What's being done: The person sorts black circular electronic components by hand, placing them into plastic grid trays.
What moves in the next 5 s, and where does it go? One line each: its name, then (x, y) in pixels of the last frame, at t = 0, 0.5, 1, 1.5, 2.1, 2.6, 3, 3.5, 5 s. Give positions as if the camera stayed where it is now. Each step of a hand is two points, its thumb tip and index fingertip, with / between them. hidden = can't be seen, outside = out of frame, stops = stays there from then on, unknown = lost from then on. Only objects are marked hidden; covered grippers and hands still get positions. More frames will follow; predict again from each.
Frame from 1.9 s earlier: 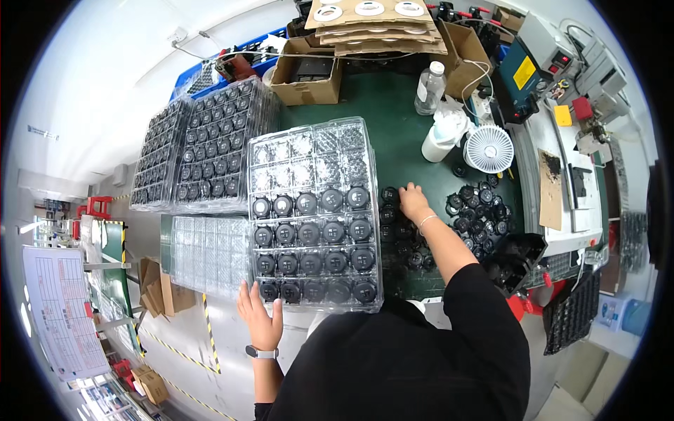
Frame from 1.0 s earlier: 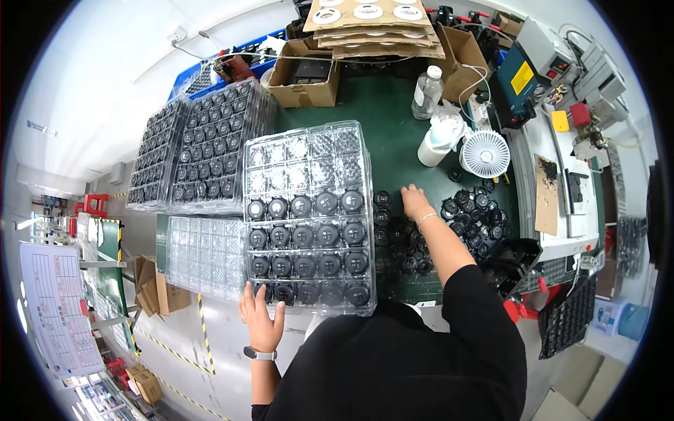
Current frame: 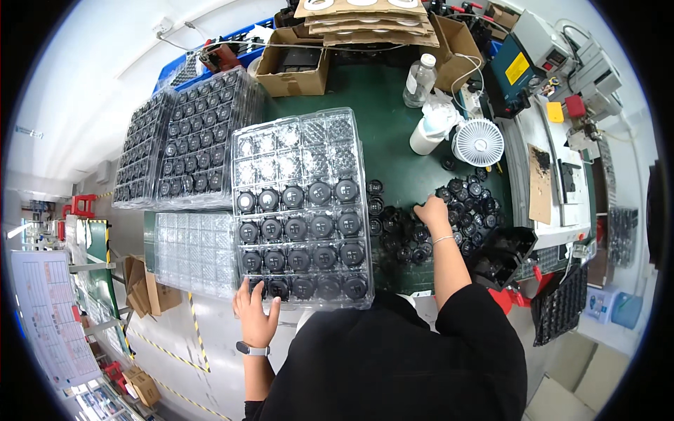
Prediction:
stack of black round components: (424, 213) (413, 206) (410, 182) (330, 154) (276, 164) (285, 165) (292, 165) stops
stack of black round components: hidden hidden hidden hidden hidden hidden hidden (409, 236) (393, 258)
left hand: (274, 301)/(260, 283) (270, 308)/(255, 292) (270, 309)/(254, 292) (259, 303)/(243, 287) (233, 287)/(222, 273) (237, 292)/(224, 275) (268, 293)/(253, 270) (284, 300)/(268, 276) (283, 316)/(270, 297)
right hand: (415, 209)/(426, 203) (420, 213)/(414, 199) (399, 188)/(408, 168) (322, 150)/(335, 135) (266, 161)/(289, 145) (233, 155)/(260, 129) (427, 225)/(438, 221) (411, 244)/(412, 224) (386, 262)/(396, 252)

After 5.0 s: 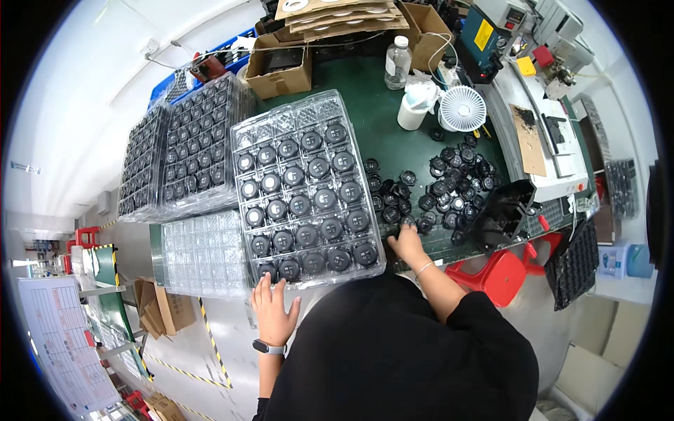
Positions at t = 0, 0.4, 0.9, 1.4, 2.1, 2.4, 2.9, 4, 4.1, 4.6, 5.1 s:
stack of black round components: (400, 234) (395, 239) (395, 242) (425, 223) (424, 223) (426, 224) (424, 223) (441, 166) (436, 170) (414, 160) (416, 161)
right hand: (394, 238)/(401, 227) (397, 252)/(385, 245) (396, 248)/(392, 233) (418, 227)/(427, 213) (423, 236)/(420, 218) (422, 233)/(424, 217) (422, 234)/(421, 217) (436, 171)/(442, 160) (432, 174)/(437, 162) (415, 166)/(413, 150) (414, 166)/(411, 151)

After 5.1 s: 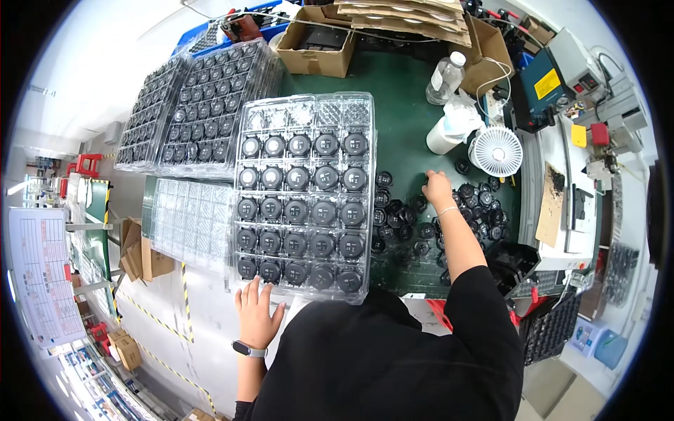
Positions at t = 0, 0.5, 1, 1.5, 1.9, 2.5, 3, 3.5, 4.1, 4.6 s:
stack of black round components: (430, 183) (422, 197) (417, 175) (351, 104) (322, 105) (313, 104) (320, 107) (327, 110) (311, 110) (314, 109)
right hand: (427, 188)/(428, 172) (417, 205)/(422, 191) (406, 185)/(416, 162) (339, 104)/(350, 92) (308, 108)/(323, 92) (301, 97)/(315, 87) (244, 106)/(269, 91) (319, 115)/(335, 111) (306, 111)/(311, 101) (314, 107)/(313, 94)

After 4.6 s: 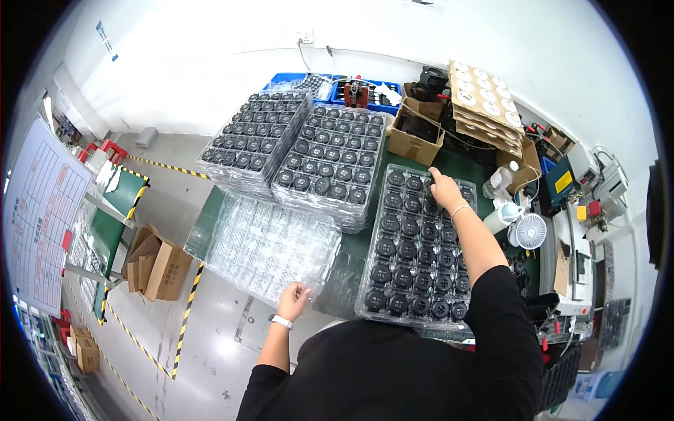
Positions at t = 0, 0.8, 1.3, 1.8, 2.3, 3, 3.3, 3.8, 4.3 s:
clear plastic grid tray: (274, 248) (217, 193) (444, 237) (430, 247) (436, 244) (430, 242) stops
stack of black round components: hidden hidden hidden hidden hidden (482, 288) (480, 286) (460, 282) (467, 284)
left hand: (307, 290)/(303, 290) (272, 292)/(269, 293) (382, 319)/(393, 315) (383, 324)/(391, 317) (396, 329)/(401, 311) (421, 304)/(414, 277) (419, 304)/(415, 275) unknown
right hand: (434, 185)/(432, 174) (437, 190)/(442, 177) (559, 395)/(555, 399) (571, 402)/(577, 398) (542, 383)/(541, 379) (479, 295)/(483, 282) (479, 294)/(479, 278) (457, 286)/(461, 275) (467, 286)/(471, 281)

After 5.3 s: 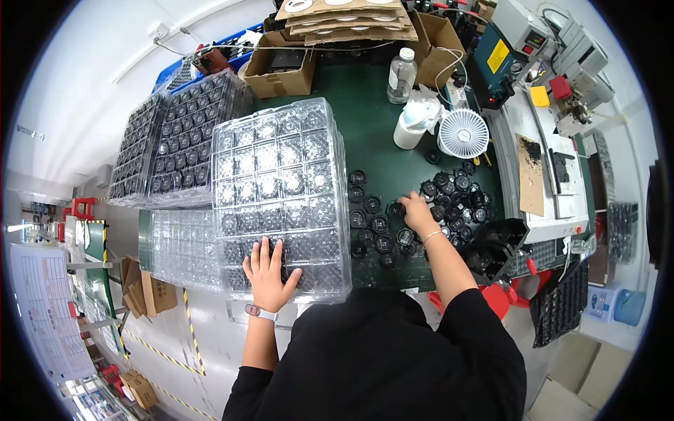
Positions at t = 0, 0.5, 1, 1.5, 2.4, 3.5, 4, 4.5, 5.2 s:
stack of black round components: (400, 208) (398, 206) (404, 199) (389, 258) (393, 262) (394, 267) (385, 266) (384, 263) (442, 228)
right hand: (411, 213)/(405, 199) (392, 202)/(404, 193) (399, 200)/(401, 188) (382, 263)/(391, 252) (388, 273)/(389, 256) (390, 277)/(393, 261) (382, 276)/(378, 262) (383, 271)/(375, 255) (442, 236)/(443, 220)

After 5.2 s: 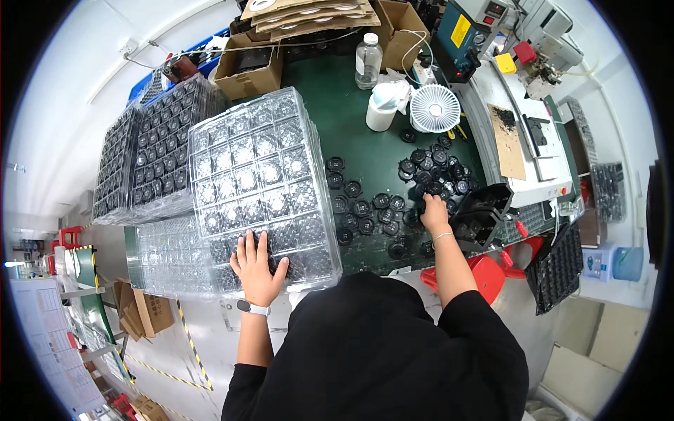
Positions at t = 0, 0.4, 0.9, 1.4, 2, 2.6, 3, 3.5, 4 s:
stack of black round components: (424, 205) (399, 221) (387, 223) (380, 210) (300, 262) (270, 271) (228, 271) (265, 275) (265, 275)
left hand: (283, 261)/(261, 233) (282, 262)/(260, 236) (282, 262)/(260, 235) (277, 263)/(253, 237) (228, 286)/(219, 266) (203, 291)/(197, 274) (199, 290)/(193, 275) (214, 287)/(206, 270) (232, 286)/(220, 273)
right hand: (425, 213)/(424, 197) (397, 229)/(404, 212) (381, 230)/(392, 218) (378, 219)/(384, 199) (286, 270)/(303, 252) (252, 273)/(272, 257) (215, 275)/(235, 248) (198, 255)/(219, 230) (247, 280)/(238, 257)

